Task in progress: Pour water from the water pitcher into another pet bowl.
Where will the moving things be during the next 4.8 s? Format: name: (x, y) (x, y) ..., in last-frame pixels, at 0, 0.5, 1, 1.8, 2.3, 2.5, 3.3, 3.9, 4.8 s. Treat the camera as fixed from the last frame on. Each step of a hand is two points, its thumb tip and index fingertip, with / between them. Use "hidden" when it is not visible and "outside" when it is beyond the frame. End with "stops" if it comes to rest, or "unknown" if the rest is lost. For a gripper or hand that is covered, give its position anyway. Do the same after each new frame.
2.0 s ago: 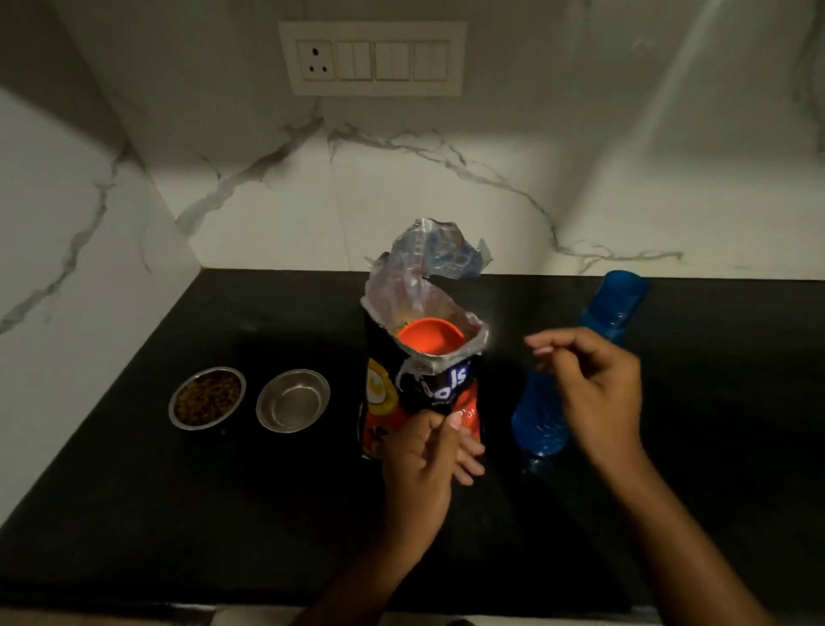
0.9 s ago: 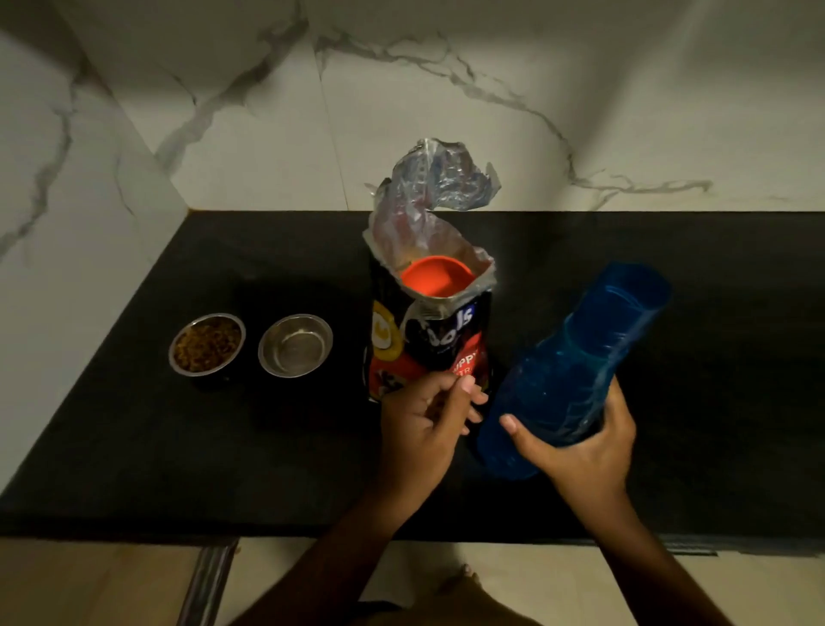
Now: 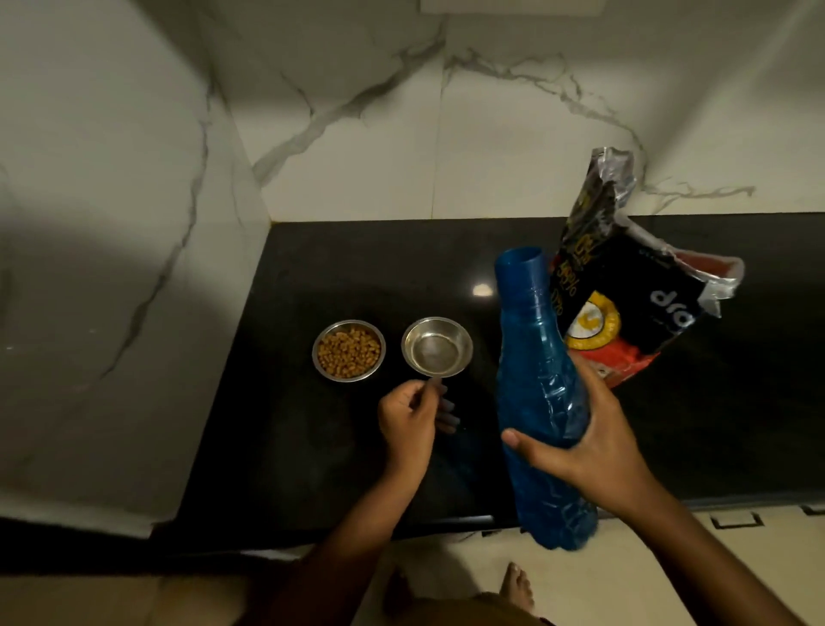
blue plastic water bottle: (543, 400) (530, 438) (521, 447) (514, 436) (511, 435) (513, 437) stops
left hand: (436, 384)/(446, 393) (423, 373)/(425, 378) (428, 371)/(428, 370) stops
right hand: (500, 443)/(531, 351) (496, 474)/(514, 390) (488, 474)/(501, 399) (484, 463)/(493, 397) (481, 460)/(496, 390) (482, 463)/(499, 394) stops

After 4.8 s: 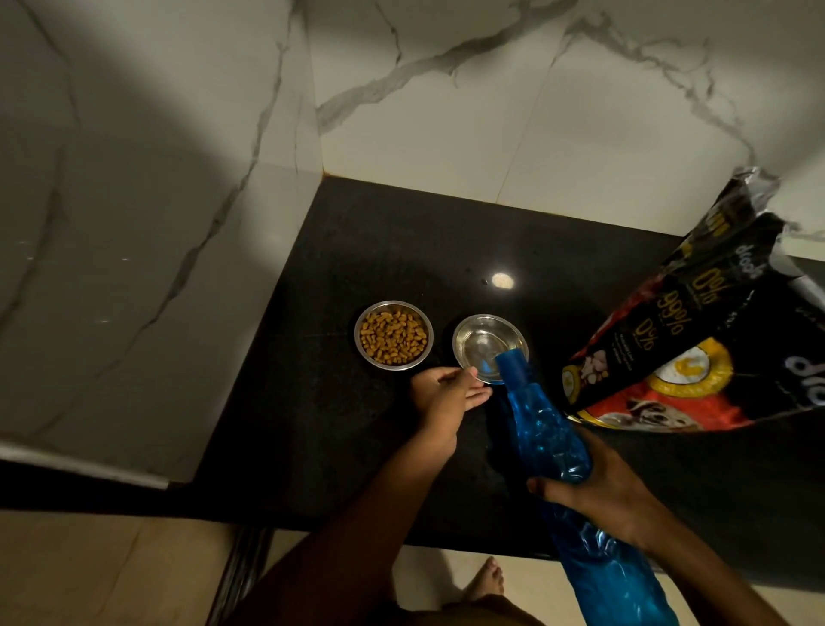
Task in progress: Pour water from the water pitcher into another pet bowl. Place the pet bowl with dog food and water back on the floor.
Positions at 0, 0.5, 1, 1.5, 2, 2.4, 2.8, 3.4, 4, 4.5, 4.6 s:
blue plastic water bottle: (565, 475) (566, 473) (575, 478) (662, 496) outside outside outside (771, 437) stops
left hand: (475, 373)/(475, 371) (475, 373)/(474, 371) (475, 382)/(474, 382) (547, 415)/(558, 421) (694, 450)/(685, 481) (789, 459)/(786, 447) (823, 459)/(783, 406) (755, 463)/(729, 425) (596, 461)/(591, 434) (386, 378)/(388, 365) (364, 364)/(363, 352)
right hand: (529, 492)/(554, 417) (527, 490)/(545, 419) (533, 499)/(557, 423) (596, 510)/(641, 426) (812, 520)/outside outside (824, 397)/outside (782, 439)/outside (645, 453)/(663, 429) (534, 378)/(538, 359) (533, 372)/(544, 354)

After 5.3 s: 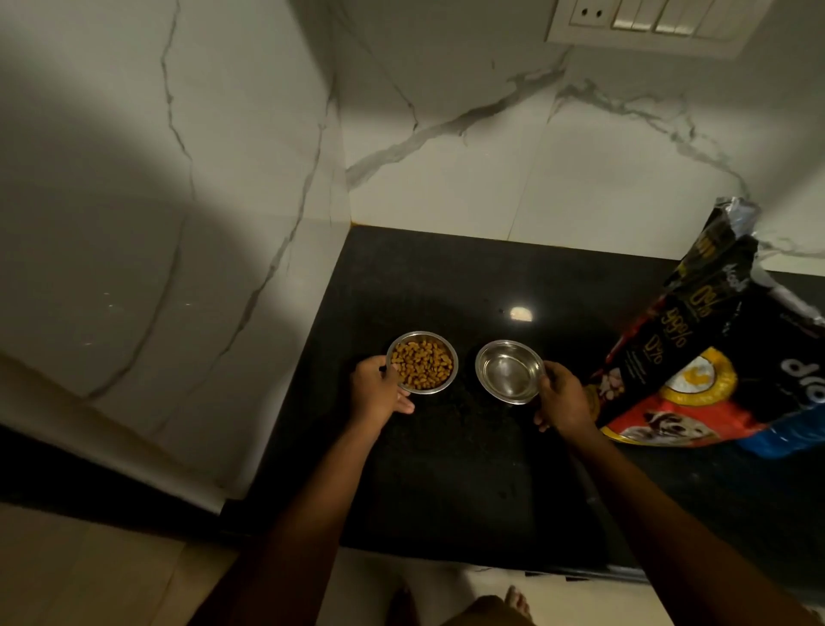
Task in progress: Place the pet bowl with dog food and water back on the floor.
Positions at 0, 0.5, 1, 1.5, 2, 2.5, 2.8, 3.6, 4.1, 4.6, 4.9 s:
steel bowl of dog food: (421, 363) (418, 369) (413, 372) (405, 364) (374, 415) (322, 561) outside outside outside outside outside
steel water bowl: (511, 372) (511, 371) (515, 367) (510, 370) (471, 382) (407, 439) (365, 518) outside outside outside outside
left hand: (389, 367)/(389, 362) (387, 376)/(395, 374) (382, 379)/(391, 375) (371, 375)/(376, 366) (337, 435)/(354, 434) (284, 605)/(309, 587) outside outside outside outside outside
right hand: (540, 376)/(540, 365) (534, 379)/(536, 366) (537, 373)/(539, 364) (533, 377)/(533, 364) (496, 385)/(489, 371) (437, 429)/(424, 423) (395, 500)/(378, 494) outside outside outside outside

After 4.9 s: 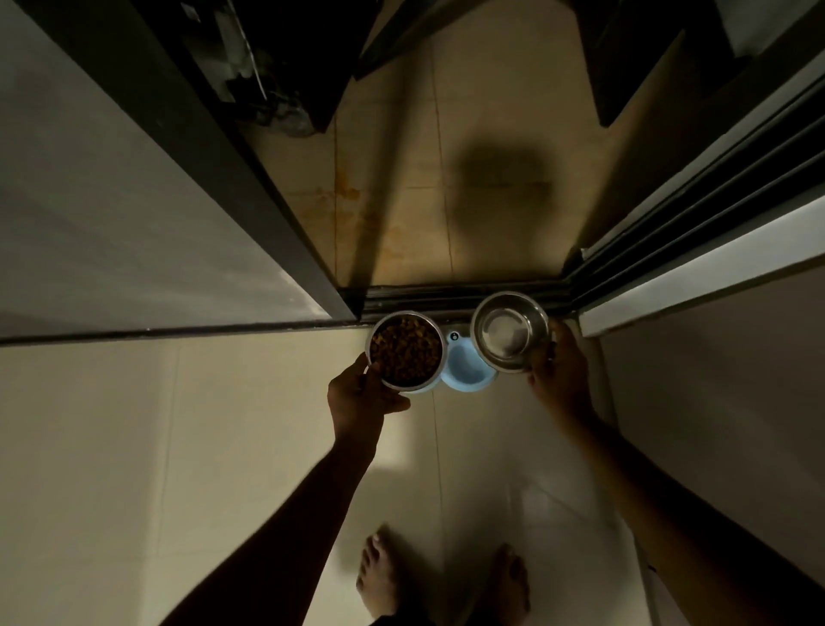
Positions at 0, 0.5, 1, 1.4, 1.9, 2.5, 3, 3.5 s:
steel bowl of dog food: (406, 351) (408, 361) (407, 370) (411, 365) stops
steel water bowl: (509, 332) (474, 348) (474, 359) stops
left hand: (378, 366)/(389, 357) (392, 373)/(395, 365) (391, 381)/(383, 370) (398, 374)/(387, 363) stops
right hand: (538, 339)/(536, 325) (490, 353)/(493, 341) (492, 362)/(493, 352) (487, 367)/(488, 356) (485, 365)/(486, 353) (494, 365)/(481, 358) (490, 357)/(489, 351) (492, 357)/(490, 351)

